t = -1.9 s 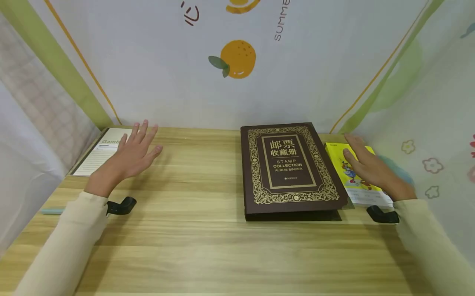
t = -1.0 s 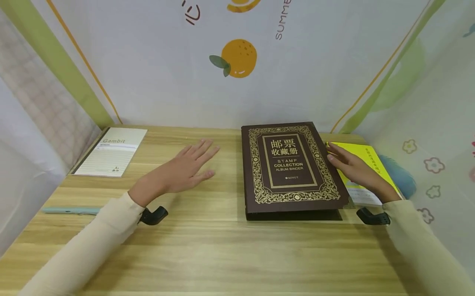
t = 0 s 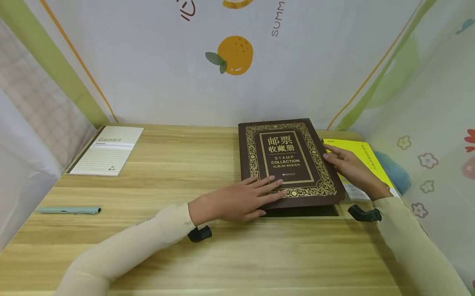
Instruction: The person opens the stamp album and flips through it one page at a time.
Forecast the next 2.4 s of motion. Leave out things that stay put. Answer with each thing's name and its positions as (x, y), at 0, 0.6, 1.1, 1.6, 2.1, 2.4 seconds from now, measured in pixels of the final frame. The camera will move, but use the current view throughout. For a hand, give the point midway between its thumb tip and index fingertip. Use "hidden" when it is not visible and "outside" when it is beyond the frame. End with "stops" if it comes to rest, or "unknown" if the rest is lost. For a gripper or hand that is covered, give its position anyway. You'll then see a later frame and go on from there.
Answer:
brown stamp album binder: (289, 164) (289, 162) (288, 160) (284, 158) (281, 162) (277, 161)
left hand: (276, 204) (275, 204) (270, 202) (263, 202) (259, 203) (252, 198)
right hand: (324, 148) (325, 143) (325, 129) (317, 113) (313, 104) (300, 94)

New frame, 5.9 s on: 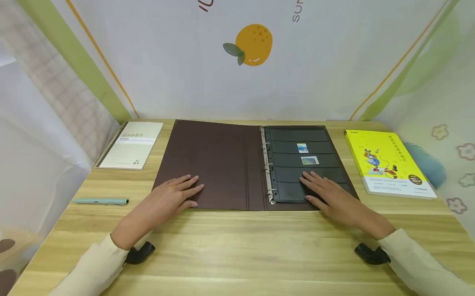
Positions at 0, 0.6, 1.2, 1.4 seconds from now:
left hand: (198, 197) (199, 199) (220, 204) (223, 204)
right hand: (303, 189) (304, 190) (322, 137) (320, 135)

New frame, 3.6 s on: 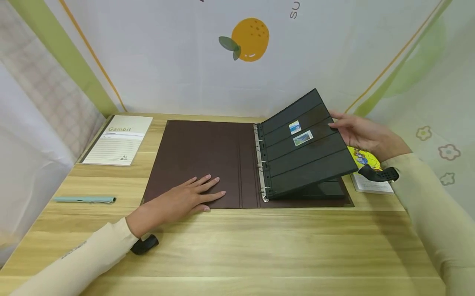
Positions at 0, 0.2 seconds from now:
right hand: (330, 116) (324, 105)

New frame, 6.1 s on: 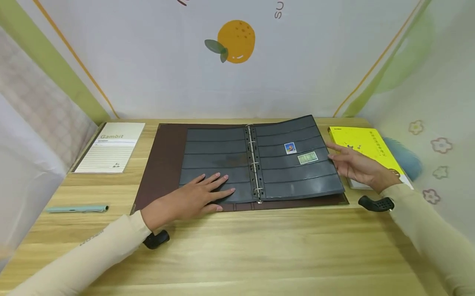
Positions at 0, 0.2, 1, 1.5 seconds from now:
black album page with blue and green stamps: (292, 160) (294, 157) (294, 142) (291, 141)
right hand: (329, 148) (330, 147) (328, 118) (319, 111)

